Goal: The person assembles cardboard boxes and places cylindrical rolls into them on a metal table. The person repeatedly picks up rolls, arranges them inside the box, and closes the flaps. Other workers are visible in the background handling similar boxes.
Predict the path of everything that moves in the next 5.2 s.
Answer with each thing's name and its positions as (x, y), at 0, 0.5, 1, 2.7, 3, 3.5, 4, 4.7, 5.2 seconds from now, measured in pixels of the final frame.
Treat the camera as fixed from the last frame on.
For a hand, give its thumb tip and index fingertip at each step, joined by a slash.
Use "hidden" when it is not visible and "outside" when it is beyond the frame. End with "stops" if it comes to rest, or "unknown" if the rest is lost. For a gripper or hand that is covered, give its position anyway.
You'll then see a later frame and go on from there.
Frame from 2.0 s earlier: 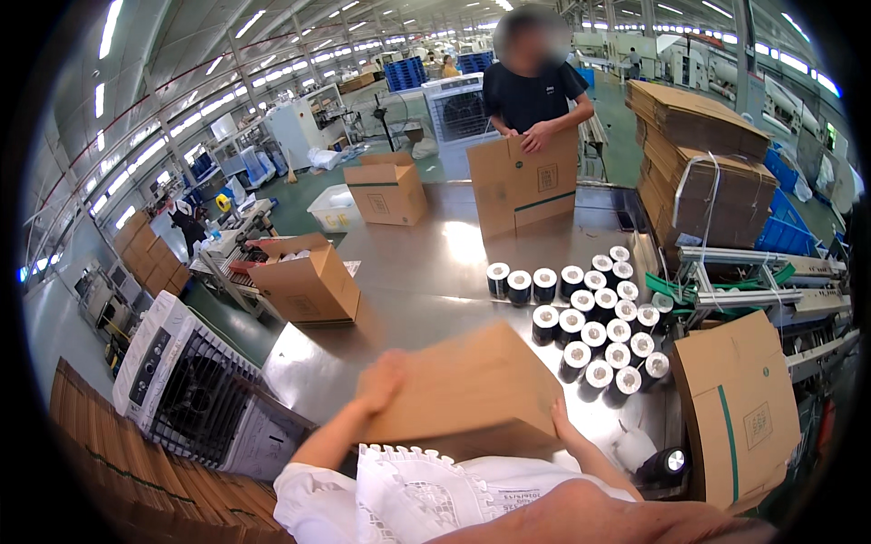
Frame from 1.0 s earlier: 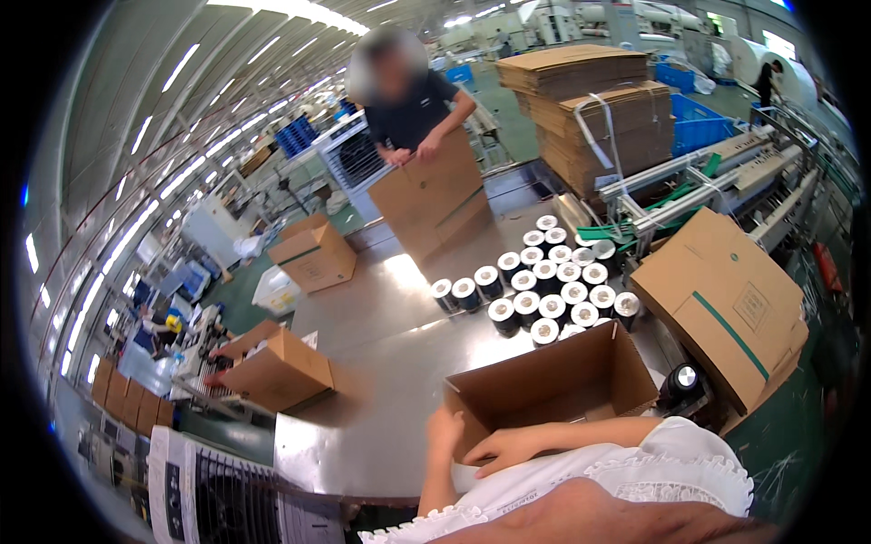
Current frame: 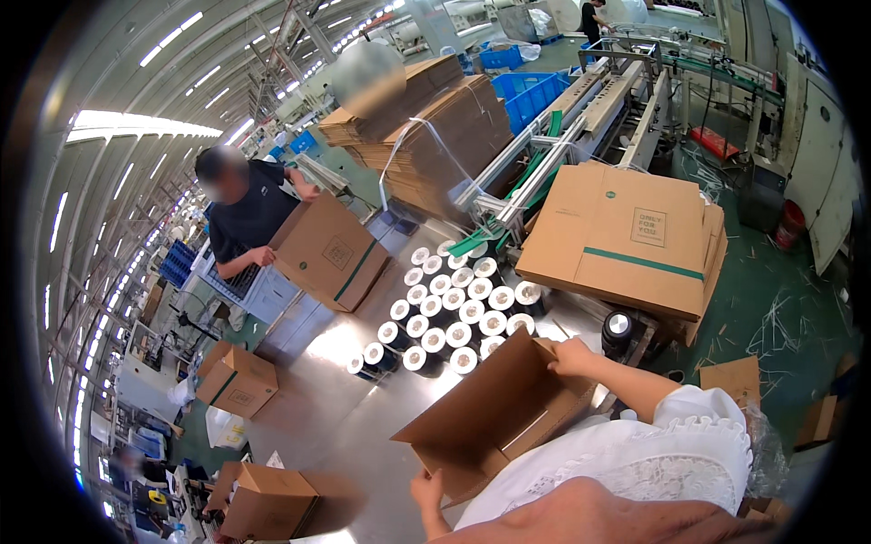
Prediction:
pair of blue rolls: hidden hidden hidden (443, 465) (471, 470) (460, 459) stops
pair of blue rolls: hidden hidden hidden (497, 282) (498, 451) (480, 432) stops
pair of blue rolls: hidden hidden hidden (412, 353) (412, 353) (418, 363) (406, 348) (522, 438) (504, 424)
pair of blue rolls: hidden hidden hidden hidden (473, 334) (473, 334) (504, 343) (535, 409) (532, 405)
left hand: (443, 470)/(433, 472) (384, 443)/(395, 439) (404, 428)/(401, 435) (410, 445)/(418, 443) (474, 476)/(471, 470) (425, 363)/(406, 367) (391, 355)/(392, 357) (529, 442)/(524, 431) (483, 361)/(465, 353)
right hand: (550, 367)/(556, 354) (504, 359)/(506, 347) (485, 337)/(499, 338) (521, 305)/(499, 282) (509, 457)/(495, 442) (496, 332)/(489, 319) (513, 355)/(514, 338) (551, 416)/(536, 404) (523, 314)/(543, 296)

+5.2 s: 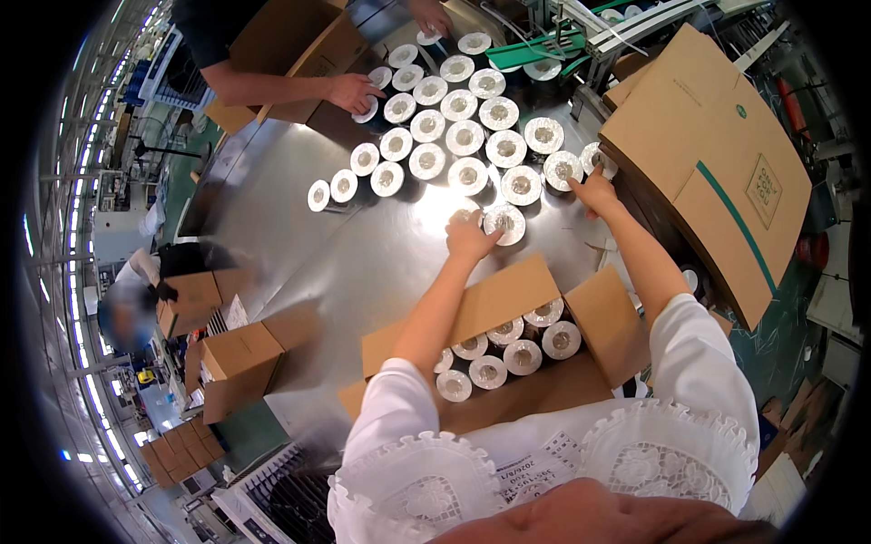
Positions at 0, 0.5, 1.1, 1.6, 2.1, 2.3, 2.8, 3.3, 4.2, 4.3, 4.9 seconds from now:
pair of blue rolls: (485, 222) (446, 242) (419, 398) (426, 393) (426, 393) (426, 393) (426, 393) hidden hidden hidden hidden
pair of blue rolls: (581, 167) (557, 185) (484, 388) (462, 374) (462, 374) (462, 374) (462, 374) (462, 374) hidden hidden hidden
pair of blue rolls: hidden hidden (488, 201) (484, 200) (471, 223) (398, 317) (494, 358) (487, 356) stops
pair of blue rolls: hidden hidden (530, 163) (520, 149) (549, 173) (580, 166) (539, 364) (528, 336) stops
pair of blue rolls: hidden hidden hidden hidden hidden hidden (429, 170) (433, 160) (406, 423) (395, 413) (392, 403)
pair of blue rolls: hidden hidden hidden hidden hidden hidden (495, 174) (497, 162) (478, 381) (461, 401) (427, 381)
pair of blue rolls: hidden hidden hidden hidden hidden hidden hidden hidden (332, 225) (332, 225) (358, 183)
pair of blue rolls: hidden hidden hidden hidden hidden hidden hidden hidden (506, 189) (506, 189) (517, 150)
left hand: (501, 234)/(477, 210) (445, 243)/(433, 230) (425, 408)/(428, 393) (484, 227)/(475, 204) (461, 227)/(455, 230) (367, 296)/(385, 283) (504, 369)/(503, 346) (451, 174)/(427, 165) (401, 435)/(400, 418) (403, 427)/(403, 410) (379, 195)/(357, 182)
right hand: (572, 183)/(603, 168) (566, 199)/(565, 166) (505, 394)/(481, 377) (542, 166)/(526, 141) (557, 185)/(547, 154) (597, 194)/(595, 146) (557, 380)/(539, 350) (515, 186)/(500, 143) (518, 391)/(487, 350) (486, 411)/(459, 377) (548, 180)/(540, 138)

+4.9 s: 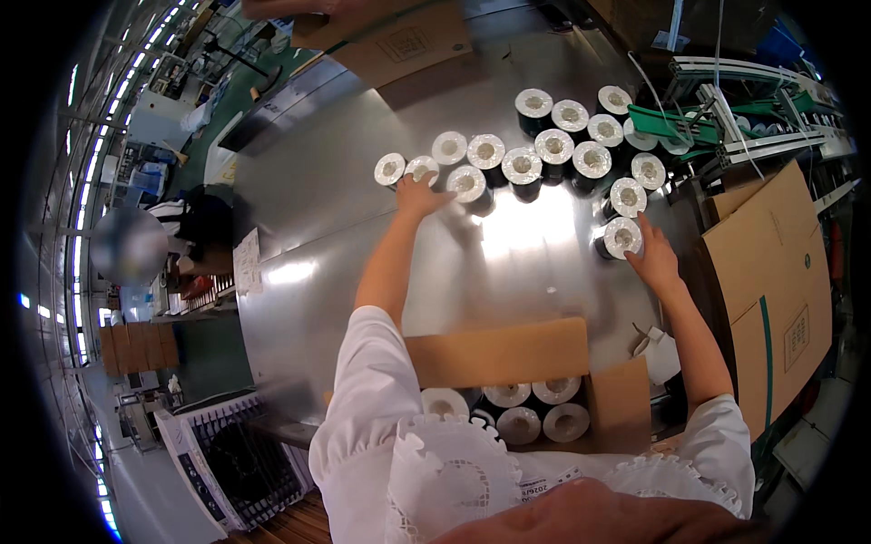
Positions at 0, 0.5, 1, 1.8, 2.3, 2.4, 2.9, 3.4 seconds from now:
brown cardboard box: (504, 397) (504, 397) (504, 397) (485, 416) (488, 377) (483, 372) (377, 416) (244, 337)
pair of blue rolls: (446, 182) (471, 223) (494, 477) hidden hidden hidden hidden hidden
pair of blue rolls: (623, 219) (608, 243) (569, 480) hidden hidden hidden hidden hidden
left hand: (453, 198)/(432, 175) (441, 230)/(435, 220) (507, 429)/(510, 411) (427, 456)/(389, 432) (500, 327)/(483, 309) (502, 310)/(483, 294) (480, 427)/(438, 393) (348, 321)/(317, 306)
right hand: (627, 253)/(637, 211) (608, 257)/(610, 220) (599, 428)/(594, 384) (575, 388)/(583, 385) (581, 379)/(603, 346) (578, 384)/(593, 351) (481, 432)/(473, 405) (538, 433)/(540, 409)

